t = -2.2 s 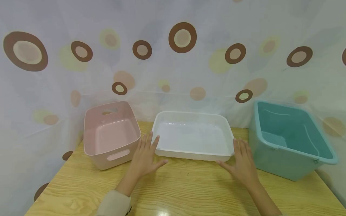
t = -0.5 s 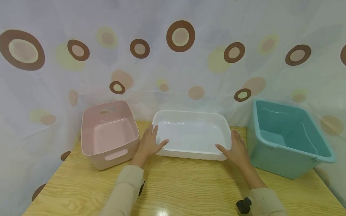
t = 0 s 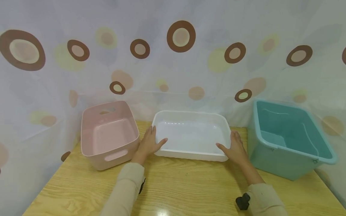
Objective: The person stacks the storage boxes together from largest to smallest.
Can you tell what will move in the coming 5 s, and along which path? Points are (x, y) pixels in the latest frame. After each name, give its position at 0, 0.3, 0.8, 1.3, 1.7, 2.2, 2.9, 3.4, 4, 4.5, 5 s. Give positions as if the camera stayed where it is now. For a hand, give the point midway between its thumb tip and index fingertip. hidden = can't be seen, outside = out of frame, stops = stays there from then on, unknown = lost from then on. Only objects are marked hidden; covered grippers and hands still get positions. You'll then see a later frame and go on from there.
white plastic tray: (191, 136) (191, 136) (191, 136) (191, 137) (192, 138) (193, 139) (193, 141) (194, 142) (194, 144) (195, 146) (195, 148)

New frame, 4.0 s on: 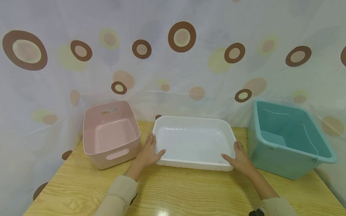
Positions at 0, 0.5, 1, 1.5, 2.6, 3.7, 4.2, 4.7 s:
white plastic tray: (195, 143) (195, 145) (195, 146) (194, 148) (194, 152) (194, 155) (194, 157) (194, 158)
left hand: (164, 141) (164, 143) (164, 144) (163, 146) (161, 150) (160, 155) (160, 156) (160, 158)
right hand: (231, 146) (232, 148) (232, 150) (233, 151) (233, 156) (234, 160) (233, 162) (234, 163)

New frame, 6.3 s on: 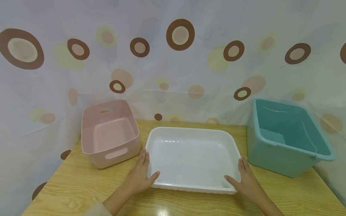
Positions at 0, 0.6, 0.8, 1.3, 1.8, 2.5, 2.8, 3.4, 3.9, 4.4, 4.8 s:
left hand: (158, 159) (157, 162) (157, 163) (156, 165) (157, 165) (153, 161) (149, 160) (133, 159) (121, 153) (112, 149) (110, 148)

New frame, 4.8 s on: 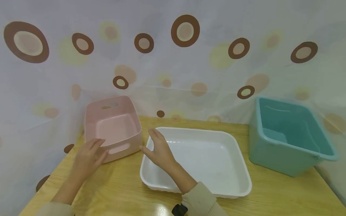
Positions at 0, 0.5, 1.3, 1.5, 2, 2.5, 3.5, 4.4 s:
left hand: (113, 144) (114, 145) (116, 147) (117, 147) (118, 145) (121, 146) (124, 150) (107, 154)
right hand: (150, 137) (139, 140) (138, 144) (140, 142) (140, 140) (138, 142) (140, 141) (121, 154)

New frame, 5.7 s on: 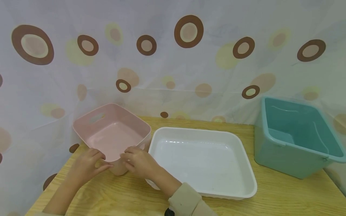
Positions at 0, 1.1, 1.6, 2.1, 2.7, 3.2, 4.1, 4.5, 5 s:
pink storage box with handles: (112, 138) (109, 142) (108, 143) stops
left hand: (114, 161) (124, 163) (131, 162) (136, 160) (139, 160) (137, 159) (109, 158) (98, 160) (93, 159)
right hand: (128, 157) (139, 153) (143, 152) (146, 150) (148, 146) (142, 152) (133, 157) stops

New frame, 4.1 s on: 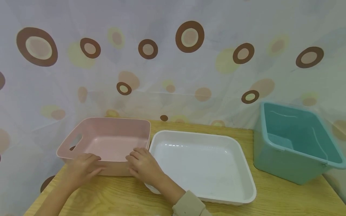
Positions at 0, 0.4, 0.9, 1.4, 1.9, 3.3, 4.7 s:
pink storage box with handles: (106, 146) (106, 146) (106, 146) (107, 145) (106, 146) (104, 133) (136, 130)
left hand: (109, 161) (97, 162) (93, 161) (90, 161) (88, 162) (82, 148) (112, 146)
right hand: (133, 160) (132, 162) (133, 161) (135, 157) (138, 159) (142, 146) (172, 145)

